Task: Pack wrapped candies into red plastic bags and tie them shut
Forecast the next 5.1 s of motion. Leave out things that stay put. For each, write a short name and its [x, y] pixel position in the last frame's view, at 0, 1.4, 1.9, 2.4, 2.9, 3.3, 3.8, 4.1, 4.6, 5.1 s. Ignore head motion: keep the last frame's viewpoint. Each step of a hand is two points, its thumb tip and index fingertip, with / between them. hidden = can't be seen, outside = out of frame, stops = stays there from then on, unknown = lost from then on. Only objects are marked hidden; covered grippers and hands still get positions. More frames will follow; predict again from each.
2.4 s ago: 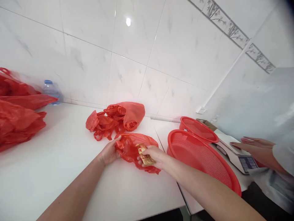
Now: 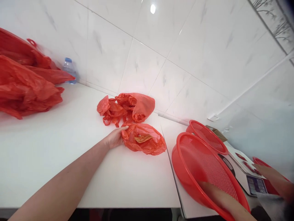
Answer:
red plastic bag with candies: [144, 139] [143, 140] [139, 140] [133, 136] [137, 133] [141, 131] [142, 132] [144, 132] [146, 136] [135, 133]
yellow candy packets: [143, 139] [143, 139] [143, 139] [136, 134] [137, 132] [142, 130] [141, 131] [142, 132] hidden hidden
small dark and red wrapped candies: hidden [192, 135] [140, 140] [131, 135] [132, 133] hidden hidden hidden hidden hidden
left hand: [129, 128]/[135, 128] [129, 127]/[134, 128] [127, 125]/[134, 125] [120, 119]/[121, 116] [119, 119]/[120, 117] [122, 118]/[126, 114] [135, 131]/[131, 118] [131, 126]/[130, 124] [144, 142]/[145, 128] [124, 118]/[125, 116]

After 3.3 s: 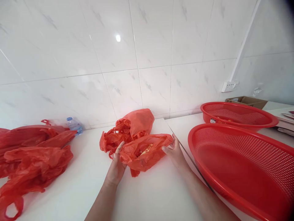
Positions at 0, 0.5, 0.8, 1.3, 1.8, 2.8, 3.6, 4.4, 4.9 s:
red plastic bag with candies: [144, 153] [146, 154] [146, 154] [148, 159] [140, 157] [148, 161] [156, 173] [153, 183] [154, 188]
left hand: [116, 151]/[123, 142] [136, 157]/[130, 144] [131, 153]/[131, 150] [149, 167]/[145, 149] [119, 150]/[122, 146] [121, 150]/[128, 145] [139, 155]/[145, 154] [139, 156]/[140, 164] [153, 162]/[158, 167]
right hand: [163, 145]/[172, 134] [166, 144]/[165, 144] [170, 142]/[165, 142] [148, 167]/[141, 158] [167, 152]/[163, 154] [168, 143]/[161, 142] [171, 141]/[171, 146] [165, 147]/[162, 164] [149, 163]/[148, 162]

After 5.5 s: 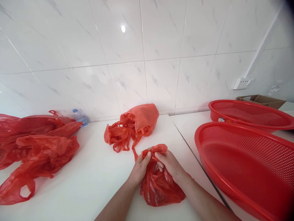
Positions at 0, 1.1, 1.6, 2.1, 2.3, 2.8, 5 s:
red plastic bag with candies: [160, 183] [161, 183] [162, 177] [156, 162] [157, 162] [161, 166] hidden
left hand: [151, 152]/[159, 152] [153, 155]/[149, 156] [146, 152]/[145, 156] [123, 143]/[121, 145] [125, 144]/[125, 145] [155, 165]/[146, 141] [105, 139]/[106, 136]
right hand: [155, 152]/[153, 154] [159, 155]/[157, 155] [168, 144]/[165, 141] unknown

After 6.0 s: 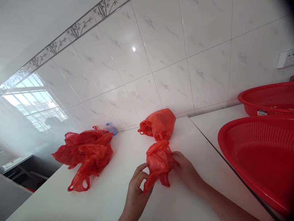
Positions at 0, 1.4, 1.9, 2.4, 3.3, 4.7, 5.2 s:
empty red plastic bag: [159, 160] [187, 147] [182, 152] [174, 153] [164, 166] [161, 170] [165, 182]
small crumpled red plastic bag: [154, 172] [141, 153] [140, 145] [139, 143] stops
left hand: [151, 180]/[151, 184] [132, 153]/[132, 144] [147, 156]/[143, 146] [170, 166]/[169, 164] [140, 161]/[138, 163] [143, 165]/[146, 168] [131, 179]/[124, 171]
right hand: [172, 163]/[168, 159] [193, 149]/[201, 151] [189, 150]/[195, 154] unknown

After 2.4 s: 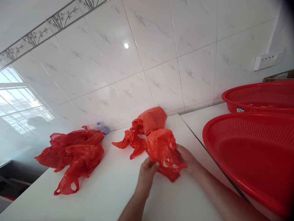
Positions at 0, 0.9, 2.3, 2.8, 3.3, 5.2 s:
empty red plastic bag: [163, 149] [153, 162] [152, 164] [155, 176] [159, 172] [160, 175]
left hand: [159, 162]/[159, 160] [130, 159]/[128, 160] [132, 163]/[136, 166] [118, 176]/[111, 170] [143, 184]/[148, 159] [156, 192]/[157, 174]

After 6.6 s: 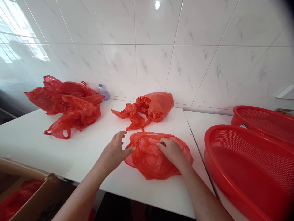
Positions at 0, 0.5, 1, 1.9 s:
left hand: [133, 146]/[128, 134] [129, 138]/[123, 130] unknown
right hand: [160, 143]/[163, 149] [157, 153]/[156, 153] unknown

